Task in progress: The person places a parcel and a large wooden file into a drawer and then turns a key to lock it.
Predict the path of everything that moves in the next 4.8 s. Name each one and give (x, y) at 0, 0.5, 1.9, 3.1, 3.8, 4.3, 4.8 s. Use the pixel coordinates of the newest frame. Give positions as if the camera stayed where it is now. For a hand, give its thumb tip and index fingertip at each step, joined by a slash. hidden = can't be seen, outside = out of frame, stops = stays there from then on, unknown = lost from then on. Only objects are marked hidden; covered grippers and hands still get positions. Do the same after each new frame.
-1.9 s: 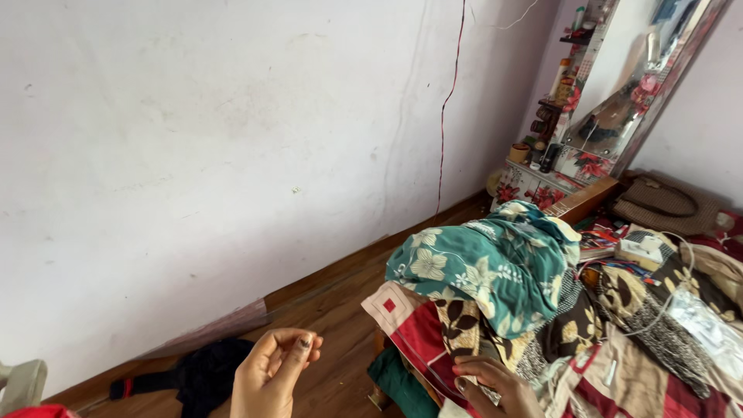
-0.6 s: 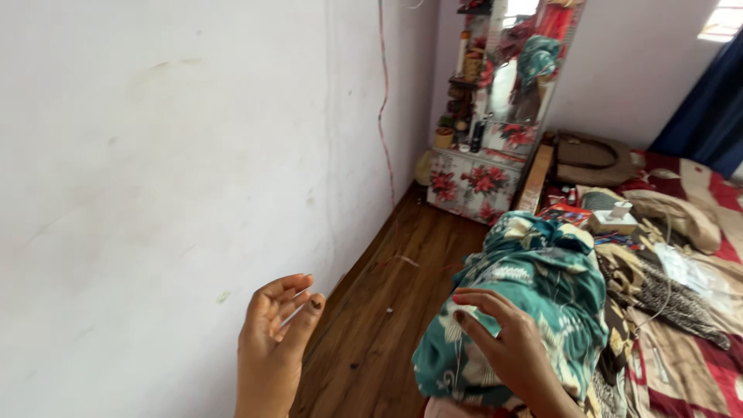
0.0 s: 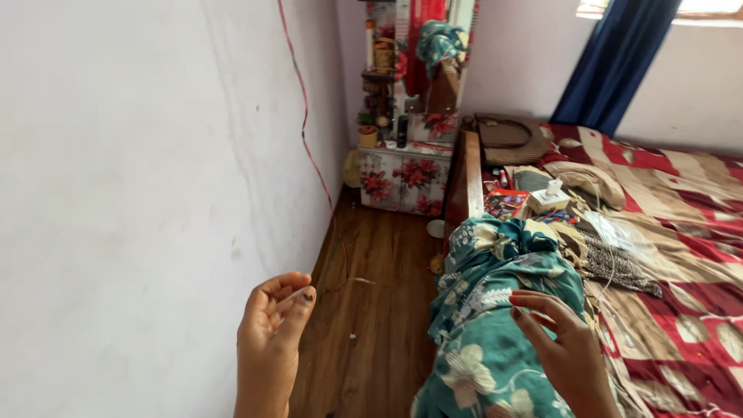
red spiral notebook: (505, 202) (505, 202) (505, 202) (505, 202) (505, 202) (505, 202) (536, 205)
left hand: (307, 293)/(301, 280) (278, 229)/(279, 223) (484, 100)/(486, 107) (526, 131)/(524, 133) (549, 154)/(536, 149) (532, 171)/(522, 166) (529, 175)/(518, 172)
right hand: (521, 313)/(513, 302) (455, 294)/(454, 287) (537, 158)/(539, 156) (570, 170)/(571, 174) (567, 179)/(568, 182) (553, 204)/(559, 206) (540, 221)/(556, 221)

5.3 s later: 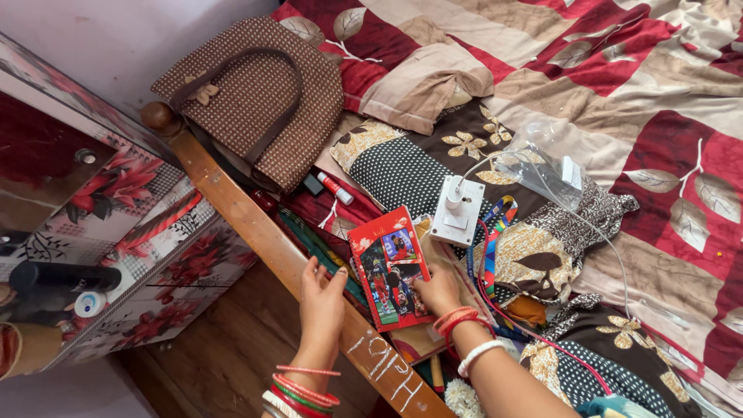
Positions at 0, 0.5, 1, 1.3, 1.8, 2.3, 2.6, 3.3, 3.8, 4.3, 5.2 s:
red spiral notebook: (392, 269) (406, 248) (426, 249) (452, 249) (375, 212) (339, 235) (329, 259) (316, 276) (317, 281) (312, 275) (360, 313)
brown parcel in plastic wrap: (423, 317) (423, 317) (423, 317) (423, 317) (423, 317) (423, 317) (423, 317) (420, 290) (405, 292) (420, 248) (422, 372)
left hand: (343, 270)/(313, 258) (352, 262)/(309, 255) (402, 288)/(388, 220) (402, 298)/(384, 225) (339, 270)/(315, 197) (309, 280)/(292, 221) (293, 286)/(287, 252) (281, 292)/(274, 259) (281, 295)/(276, 263) (276, 298)/(266, 262) (275, 390)/(316, 328)
right hand: (411, 281)/(420, 272) (438, 268)/(433, 257) (460, 273)/(520, 203) (360, 360)/(366, 237) (578, 208)/(560, 158) (470, 266)/(473, 254) (453, 287)/(462, 271) (443, 294)/(460, 264) (411, 294)/(416, 283) (462, 256)/(474, 235) outside

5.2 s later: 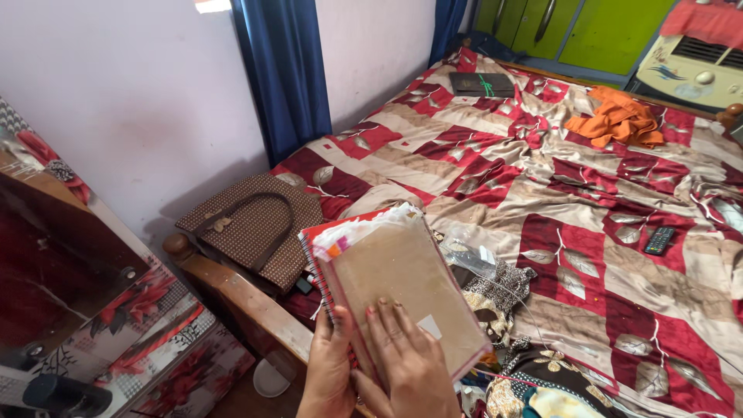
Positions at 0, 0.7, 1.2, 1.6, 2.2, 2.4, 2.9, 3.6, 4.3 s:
red spiral notebook: (366, 296) (372, 337) hidden hidden hidden hidden hidden hidden hidden
brown parcel in plastic wrap: (401, 302) outside outside outside outside (263, 400) (309, 334) (455, 242) (411, 379)
left hand: (338, 310)/(348, 296) (343, 350)/(343, 327) (315, 345)/(330, 330) (316, 382)/(323, 346) (260, 375)/(250, 341) (272, 373)/(262, 341) (292, 370)/(285, 337) (349, 358)/(351, 325) (354, 366)/(358, 329)
right hand: (358, 371)/(376, 308) (415, 354)/(430, 294) (438, 331)/(435, 308) (420, 371)/(411, 335) (403, 381)/(398, 360) (388, 373)/(412, 314) (393, 362)/(407, 313) (436, 339)/(424, 312) (477, 362)/(460, 330)

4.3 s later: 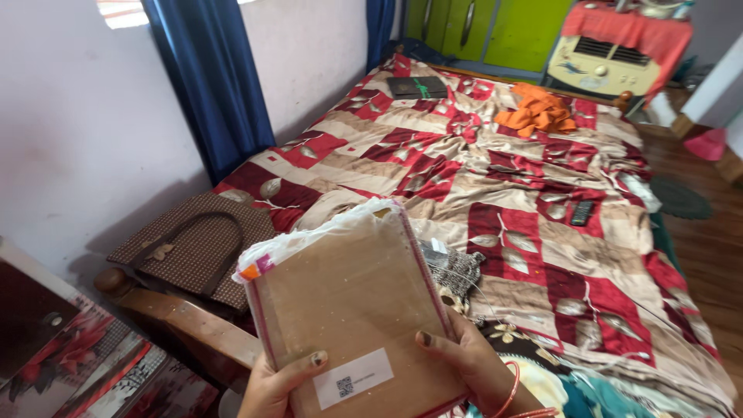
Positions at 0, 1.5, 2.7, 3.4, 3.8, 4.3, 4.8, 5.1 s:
brown parcel in plastic wrap: (348, 318) outside outside hidden hidden outside outside outside
left hand: (318, 358)/(318, 326) outside outside unknown
right hand: (426, 331)/(411, 308) outside outside unknown

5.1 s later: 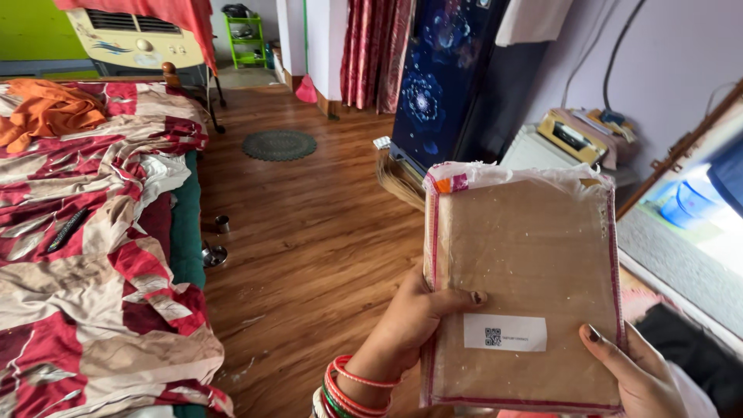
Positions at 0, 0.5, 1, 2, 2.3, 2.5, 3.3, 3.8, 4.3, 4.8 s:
brown parcel in plastic wrap: (522, 288) (501, 227) (458, 161) (404, 76) (409, 62) (406, 58) (345, 28) (320, 12) (307, 6) outside
left hand: (478, 298)/(480, 266) (470, 229)/(463, 204) (428, 153)/(425, 137) (383, 69)/(383, 62) (390, 49)/(389, 46) (388, 44)/(386, 41) (324, 7)/(323, 5) outside outside outside
right hand: (591, 330)/(576, 307) (557, 254)/(544, 247) (503, 186)/(497, 184) (435, 91)/(433, 94) (437, 76)/(437, 80) (433, 71)/(433, 75) (373, 48)/(373, 47) (346, 28)/(345, 30) (333, 20)/(329, 20) outside/(298, 3)

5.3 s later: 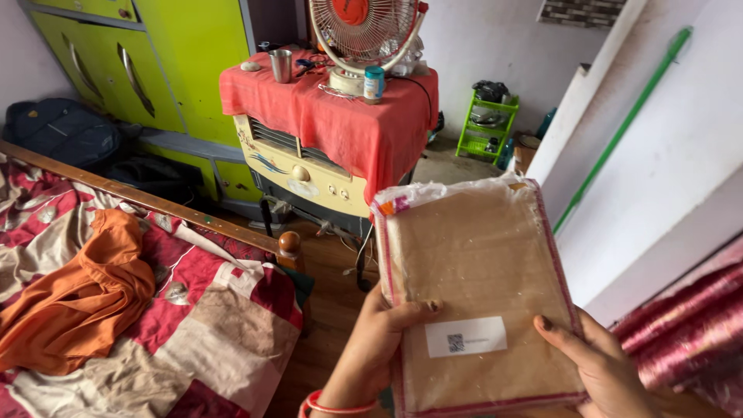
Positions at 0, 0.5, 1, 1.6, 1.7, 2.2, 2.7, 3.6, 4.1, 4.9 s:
brown parcel in plastic wrap: (478, 296) (432, 191) (376, 132) (298, 99) (290, 96) (264, 72) (241, 71) (173, 72) (119, 91) (9, 123)
left hand: (433, 307)/(434, 280) (402, 198)/(392, 184) (352, 135)/(344, 129) (276, 101)/(270, 99) (269, 98)/(264, 97) (248, 77)/(240, 76) (230, 75)/(218, 72) (152, 72)/(135, 68) (98, 95)/(79, 93) outside
right hand: (546, 321)/(536, 305) (482, 200)/(471, 192) (421, 136)/(413, 134) (336, 99)/(331, 102) (328, 95)/(323, 99) (298, 69)/(292, 73) (278, 68)/(271, 71) (217, 70)/(210, 74) (165, 83)/(158, 88) (58, 111)/(57, 120)

